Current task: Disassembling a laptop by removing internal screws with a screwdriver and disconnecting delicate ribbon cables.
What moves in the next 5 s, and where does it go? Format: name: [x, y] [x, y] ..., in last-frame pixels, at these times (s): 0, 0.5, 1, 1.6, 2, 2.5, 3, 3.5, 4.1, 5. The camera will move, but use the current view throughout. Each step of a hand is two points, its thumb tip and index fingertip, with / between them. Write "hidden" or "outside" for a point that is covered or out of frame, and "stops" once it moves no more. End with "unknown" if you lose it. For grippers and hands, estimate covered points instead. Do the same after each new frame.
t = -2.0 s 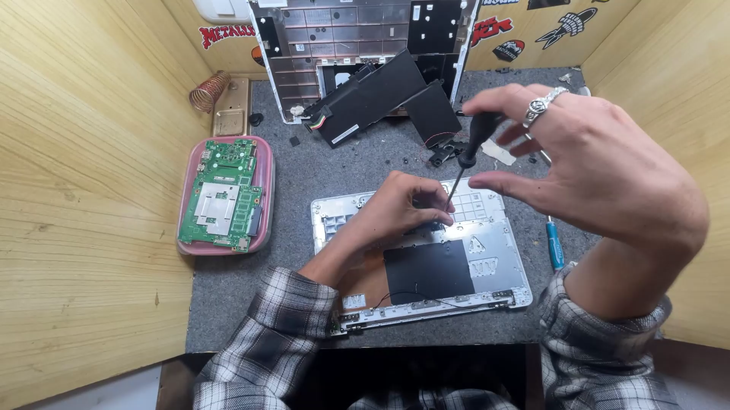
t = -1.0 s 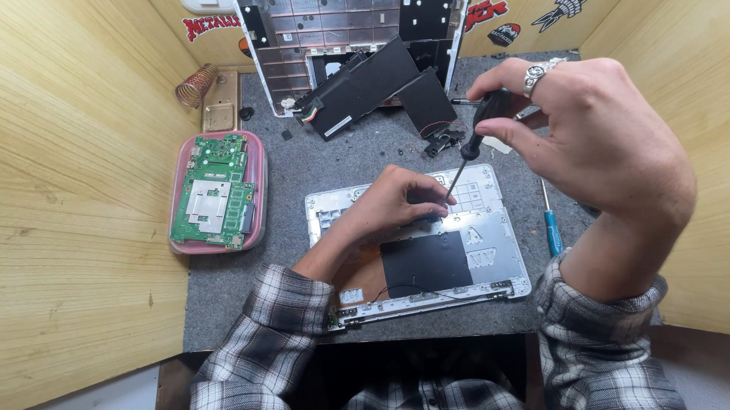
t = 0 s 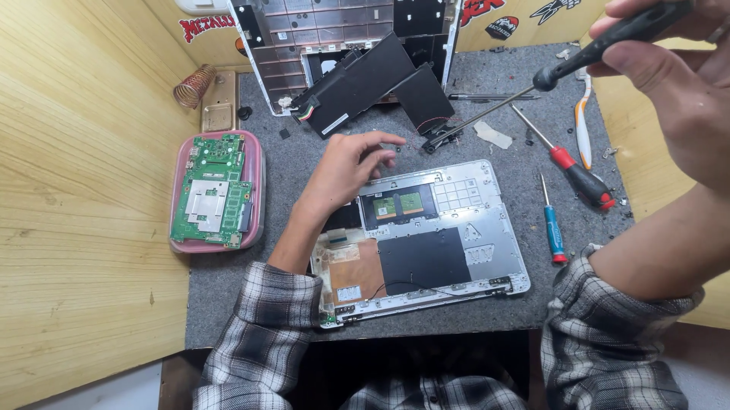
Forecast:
black-handled long screwdriver: [547, 77] [539, 80] [541, 81] [537, 84] [537, 87] [494, 141] [437, 159] [433, 157] [425, 172] [429, 183]
left hand: [389, 153]/[405, 144] [375, 163]/[396, 154] [373, 164]/[382, 167] [379, 165]/[387, 166] [380, 171]/[387, 170] [426, 187]/[441, 169] [432, 217]/[435, 215] [426, 219]/[433, 215] [423, 207]/[449, 208] [429, 220]/[430, 215]
right hand: [612, 36]/[612, 17] [591, 38]/[599, 26] [595, 40]/[589, 30] [589, 44]/[580, 37] [587, 47]/[581, 36] [515, 116]/[517, 85] [443, 147]/[442, 119] [441, 141]/[435, 115] [434, 160]/[414, 144] [421, 174]/[438, 165]

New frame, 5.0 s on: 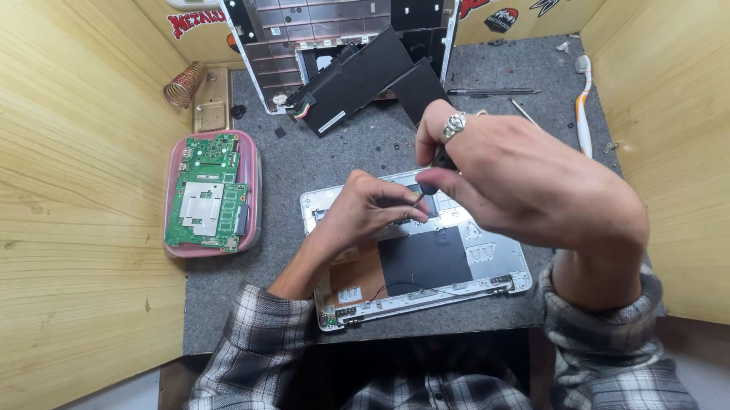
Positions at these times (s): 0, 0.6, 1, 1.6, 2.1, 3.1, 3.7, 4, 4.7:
black-handled long screwdriver: [429, 186] [422, 173] [409, 170] [431, 155] [459, 132] [438, 149] [387, 179] [374, 192] [371, 174]
left hand: [428, 221]/[429, 216] [416, 208]/[432, 202] [428, 219]/[398, 205] [421, 217]/[426, 185] [402, 202]/[411, 182] [400, 209]/[409, 185] [383, 224]/[388, 226] [378, 227]/[386, 227] [386, 228]/[382, 211]
right hand: [420, 177]/[437, 167] [431, 164]/[388, 138] [388, 155]/[414, 123] [432, 133]/[424, 104] [476, 96]/[479, 70] [447, 117]/[454, 94] [382, 160]/[381, 142] [379, 179]/[358, 164] [329, 179]/[361, 162]

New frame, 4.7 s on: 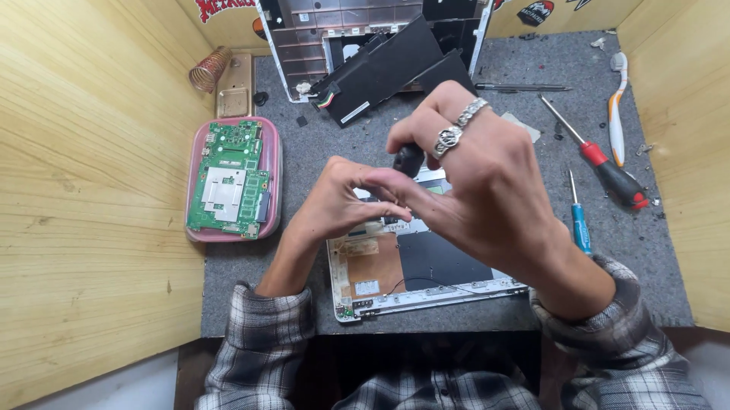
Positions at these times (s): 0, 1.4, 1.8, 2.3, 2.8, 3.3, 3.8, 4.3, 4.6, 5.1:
black-handled long screwdriver: [407, 165] [391, 161] [422, 153] [607, 67] [643, 89] [669, 105] [634, 165] [609, 208] stops
small blue screwdriver: [578, 218] [578, 218] [578, 218] [578, 218] [578, 218] [578, 218] [578, 218] [578, 218] [584, 249] [543, 191]
left hand: [411, 221]/[408, 205] [407, 216]/[403, 191] [391, 214]/[395, 200] [386, 151]/[400, 133] [404, 184]/[406, 174] [420, 217]/[427, 194] [425, 216]/[421, 210] [406, 194]/[414, 184] [397, 183]/[400, 180] [394, 186]/[395, 178]
right hand: [364, 168]/[397, 152] [373, 169]/[377, 130] [425, 126]/[434, 70] outside unknown

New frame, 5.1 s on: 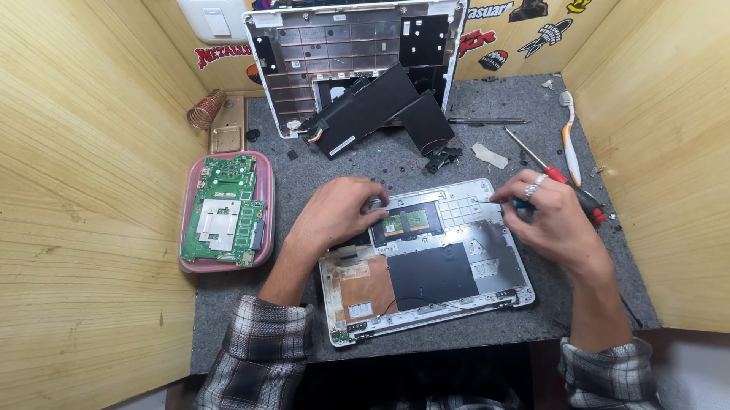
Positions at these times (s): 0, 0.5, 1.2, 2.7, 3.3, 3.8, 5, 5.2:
small blue screwdriver: [519, 204] [469, 200] [461, 205] [482, 199] [493, 181] [495, 181] [481, 180] [480, 181]
black touchpad module with green circuit boards: [405, 223] [405, 223] [405, 223] [418, 216] [419, 217] [424, 216] [426, 222] [429, 224]
left hand: [384, 212]/[384, 206] [382, 209]/[385, 204] [380, 206]/[384, 205] [387, 239]/[402, 217] [393, 242]/[410, 231] [403, 244]/[418, 233] [413, 238]/[405, 242] [415, 242]/[410, 244]
right hand: [504, 203]/[493, 202] [466, 206]/[477, 206] [460, 210]/[467, 210] [464, 207]/[462, 211] [487, 186]/[484, 183] [488, 186]/[483, 185] [464, 193]/[468, 193] [463, 192]/[468, 193]

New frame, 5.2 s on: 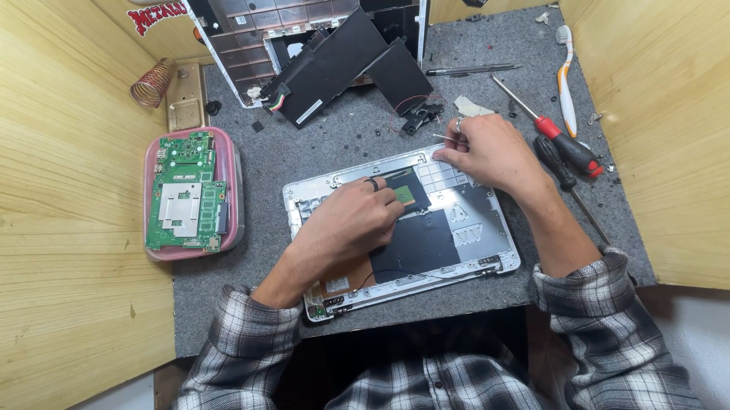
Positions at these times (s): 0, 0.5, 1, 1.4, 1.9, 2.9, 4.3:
small blue screwdriver: [454, 141] [521, 170] [524, 164] [528, 152] stops
black touchpad module with green circuit boards: [396, 195] [392, 184] [381, 141] [395, 153] [391, 144] [354, 175] [366, 133]
left hand: [392, 212]/[387, 214] [368, 179]/[383, 164] [371, 153]/[370, 136] [378, 166]/[385, 164] [391, 181]/[355, 92] [314, 196]/[382, 111] [357, 127]/[375, 109]
right hand: [443, 153]/[449, 154] [505, 117]/[501, 110] [485, 98]/[482, 105] [443, 129]/[416, 147] [439, 141]/[419, 143] [445, 138]/[443, 157] [447, 116]/[454, 136]

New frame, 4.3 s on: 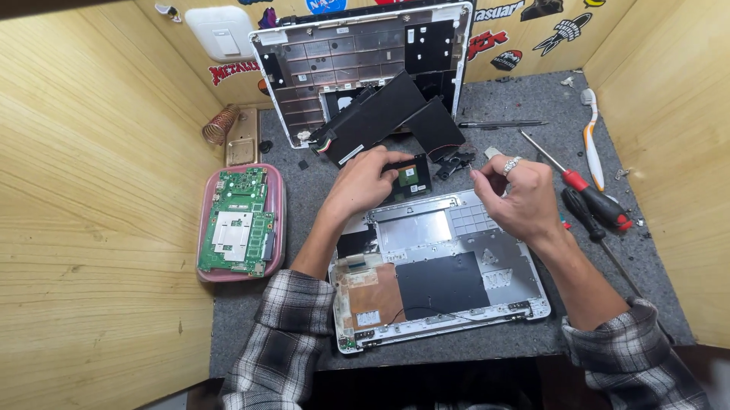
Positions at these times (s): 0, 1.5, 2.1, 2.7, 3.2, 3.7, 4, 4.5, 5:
small black speaker with wires: [454, 165] [467, 170] stops
left hand: [391, 173]/[408, 157] [396, 184]/[408, 165] [395, 183]/[407, 166] [398, 185]/[407, 166] [390, 172]/[403, 156] [375, 182]/[390, 155] [341, 288]/[349, 265] [329, 303]/[332, 286] [365, 364]/[349, 330]
right hand: [476, 169]/[481, 186] [474, 176]/[468, 164] [474, 174]/[468, 160] [531, 146]/[515, 139] [529, 151]/[511, 151] [521, 154]/[504, 152] [512, 161]/[495, 160] [519, 162]/[504, 159] [523, 178]/[512, 174]

